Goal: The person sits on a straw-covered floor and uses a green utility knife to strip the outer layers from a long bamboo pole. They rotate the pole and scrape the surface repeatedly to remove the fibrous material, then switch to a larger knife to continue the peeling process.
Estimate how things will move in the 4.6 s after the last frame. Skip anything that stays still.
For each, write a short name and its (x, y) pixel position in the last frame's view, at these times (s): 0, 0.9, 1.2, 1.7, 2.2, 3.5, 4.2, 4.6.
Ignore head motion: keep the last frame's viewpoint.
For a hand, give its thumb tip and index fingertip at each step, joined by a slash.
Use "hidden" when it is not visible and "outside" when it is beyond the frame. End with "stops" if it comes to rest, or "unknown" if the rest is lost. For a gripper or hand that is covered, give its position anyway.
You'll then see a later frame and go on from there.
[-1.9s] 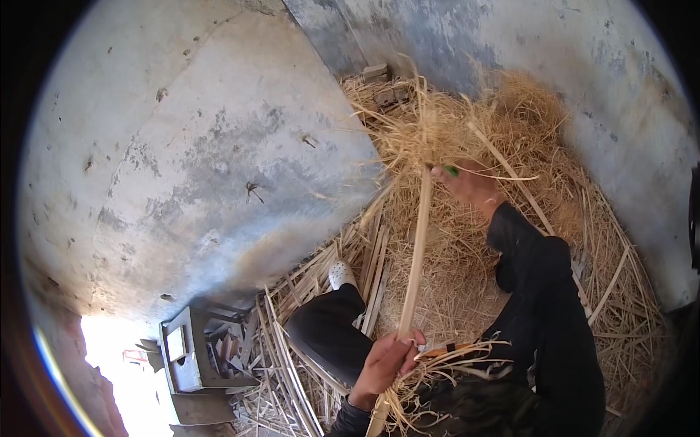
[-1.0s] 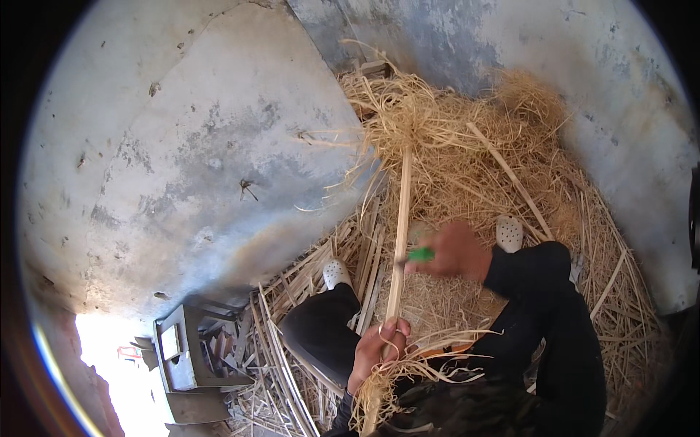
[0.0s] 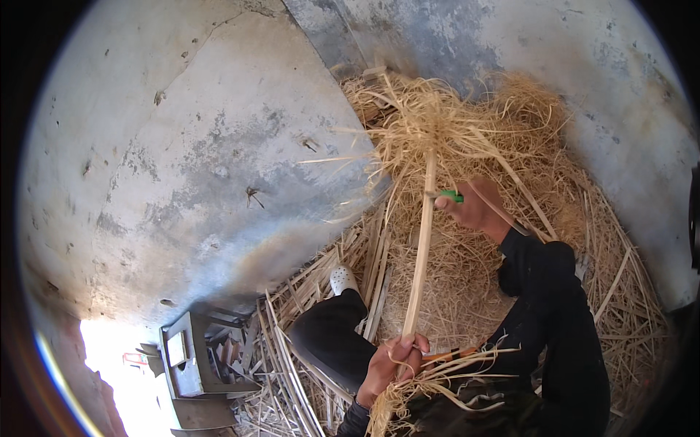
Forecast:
bamboo strip with curled shavings: (423, 245) (414, 246) (417, 249) (407, 244) (415, 269) (411, 283) (347, 232) (186, 158)
green utility knife: (453, 197) (437, 253) (435, 257) (427, 248) (444, 201) (433, 222) (454, 212) (462, 199)
left hand: (405, 334)/(427, 347) (405, 330)/(425, 333) (408, 331)/(425, 332) (401, 329)/(418, 330) (408, 351)/(423, 352) (414, 359)/(423, 357) (356, 292)/(373, 297) (255, 181)/(282, 170)
right hand: (434, 205)/(459, 208) (422, 267)/(442, 250) (420, 281)/(442, 256) (415, 271)/(446, 242) (460, 163)/(444, 201) (416, 227)/(437, 236) (441, 213)/(474, 223) (446, 202)/(475, 214)

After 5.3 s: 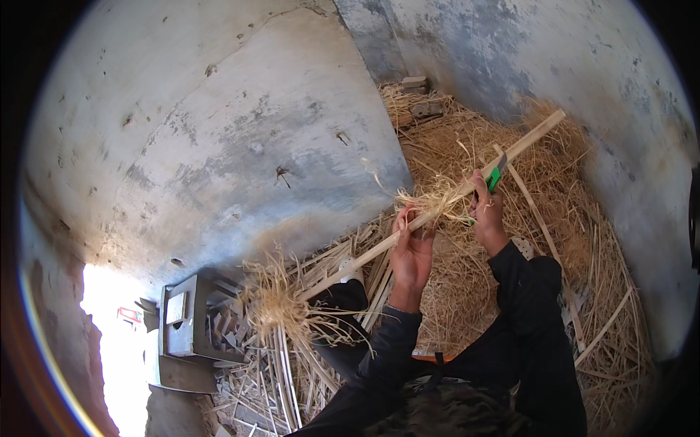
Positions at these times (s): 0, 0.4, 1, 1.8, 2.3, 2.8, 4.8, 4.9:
bamboo strip with curled shavings: (374, 252) (396, 236) (417, 218) (424, 237) (425, 246) (453, 245) (414, 241) (416, 238)
green utility knife: (493, 179) (507, 171) (528, 163) (514, 147) (488, 151) (510, 153) (430, 258) (432, 247)
left hand: (402, 222)/(408, 211) (446, 300)/(434, 281) (361, 276)/(350, 262) (340, 356)/(323, 335) (350, 359)/(349, 309) (423, 305)/(427, 318) (412, 285)/(417, 293) (413, 287)/(417, 295)
right hand: (478, 171)/(475, 188) (495, 165)/(483, 174) (525, 145)/(511, 154) (501, 134)/(492, 141) (480, 145)/(469, 157) (504, 146)/(494, 151) (418, 265)/(449, 258) (419, 259)/(450, 254)

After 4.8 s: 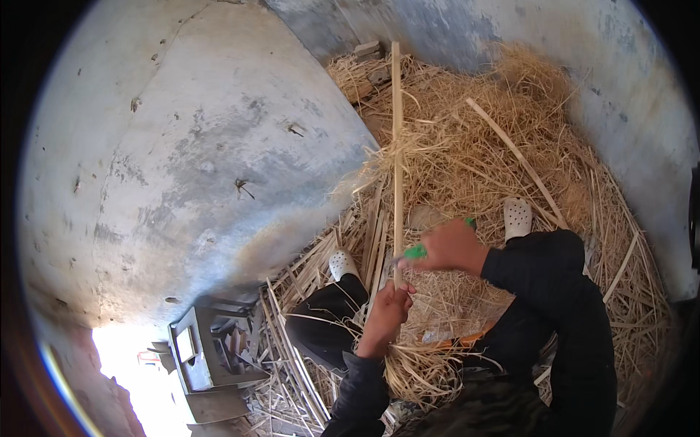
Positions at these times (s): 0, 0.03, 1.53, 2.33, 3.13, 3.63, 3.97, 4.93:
bamboo strip with curled shavings: (398, 234) (399, 230) (400, 229) (399, 241) (397, 226) (402, 243) (403, 241) (418, 257)
green utility knife: (420, 250) (420, 238) (422, 233) (424, 219) (422, 234) (425, 201) (432, 197) (443, 168)
left hand: (406, 284)/(413, 291) (407, 287)/(414, 293) (404, 290)/(406, 291) (405, 308)/(402, 310) (407, 283)/(417, 286) (418, 309)/(422, 311) (413, 309)/(423, 310) (425, 321)/(431, 319)
right hand: (407, 263)/(442, 245) (407, 256)/(442, 239) (408, 251)/(445, 236) (408, 237)/(446, 222) (407, 260)/(442, 238) (418, 203)/(455, 199) (415, 214)/(459, 210) (423, 184)/(461, 187)

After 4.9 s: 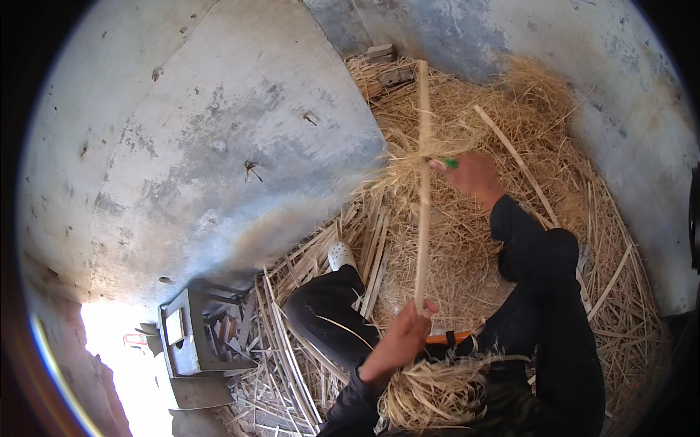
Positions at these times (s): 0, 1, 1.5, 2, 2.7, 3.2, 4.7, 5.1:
bamboo strip with curled shavings: (423, 243) (410, 229) (417, 241) (424, 235) (409, 236) (406, 240) (416, 250) (402, 247)
green utility knife: (450, 164) (431, 225) (447, 162) (461, 186) (433, 228) (428, 247) (449, 174) (439, 217)
left hand: (427, 304)/(433, 305) (416, 306)/(418, 303) (421, 318)/(425, 317) (413, 310)/(425, 318) (410, 312)/(421, 321) (406, 320)/(415, 330) (411, 324)/(418, 335) (399, 314)/(408, 326)
right hand: (430, 177)/(465, 184) (415, 243)/(447, 224) (431, 168)/(466, 179) (449, 167)/(473, 200) (420, 236)/(453, 231) (416, 245)/(447, 235) (434, 182)/(467, 186) (421, 233)/(452, 227)

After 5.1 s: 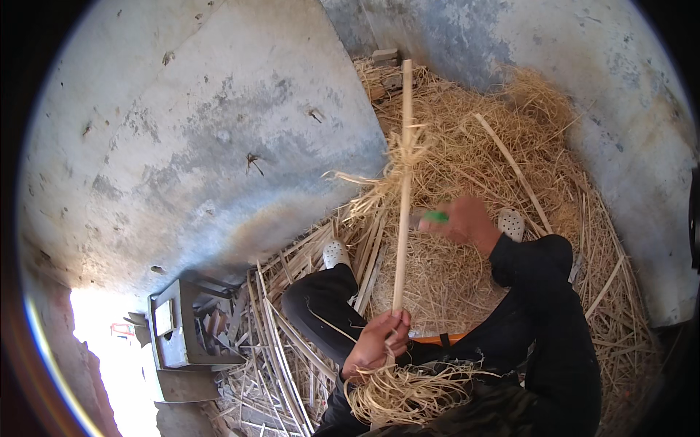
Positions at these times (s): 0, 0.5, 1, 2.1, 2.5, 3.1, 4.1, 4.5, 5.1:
bamboo strip with curled shavings: (402, 245) (406, 240) (421, 241) (407, 237) (416, 241) (415, 233) (418, 232) (418, 237) (409, 234)
green utility knife: (439, 217) (422, 262) (449, 180) (438, 206) (445, 185) (435, 215) (445, 194) (450, 183) (431, 210)
left hand: (396, 311)/(406, 323) (400, 306)/(400, 321) (412, 308)/(409, 326) (408, 306)/(414, 319) (417, 310)/(423, 322) (416, 307)/(421, 320) (419, 315)/(419, 324) stops
right hand: (421, 232)/(450, 228) (412, 272)/(438, 253) (437, 186)/(462, 192) (418, 238)/(445, 229) (427, 197)/(453, 198) (421, 226)/(443, 218) (423, 217)/(448, 214) (427, 203)/(449, 210) (416, 226)/(445, 215)

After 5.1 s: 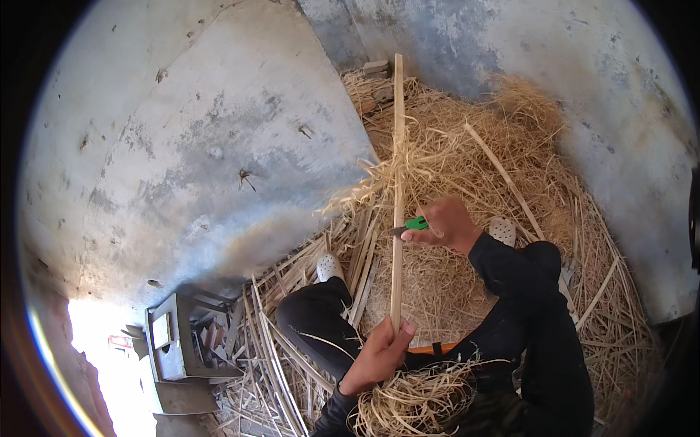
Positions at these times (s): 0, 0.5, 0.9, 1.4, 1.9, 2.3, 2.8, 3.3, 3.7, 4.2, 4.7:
bamboo strip with curled shavings: (397, 247) (412, 251) (391, 246) (404, 258) (394, 259) (389, 250) (390, 254) (385, 260) (392, 272) (379, 257) (226, 190)
green utility knife: (419, 223) (439, 177) (415, 238) (431, 194) (426, 211) (406, 254) (410, 250) (404, 264) (410, 260) (444, 228) (515, 344)
left hand: (412, 327)/(407, 338) (417, 328)/(419, 336) (402, 319)/(408, 321) (403, 334)/(393, 341) (389, 316)/(400, 325) (391, 313)/(397, 319) (394, 321)/(394, 324) (388, 326)/(384, 327) (390, 340)/(390, 340) (378, 321)/(382, 322) (315, 233)/(331, 232)
right hand: (404, 239)/(433, 227) (421, 182)/(451, 191) (403, 252)/(434, 241) (411, 213)/(440, 208) (407, 219)/(443, 230) (394, 276)/(430, 264) (401, 258)/(433, 247) (392, 283)/(422, 262) (401, 254)/(433, 248) (434, 234)/(466, 245) (514, 337)/(515, 341)

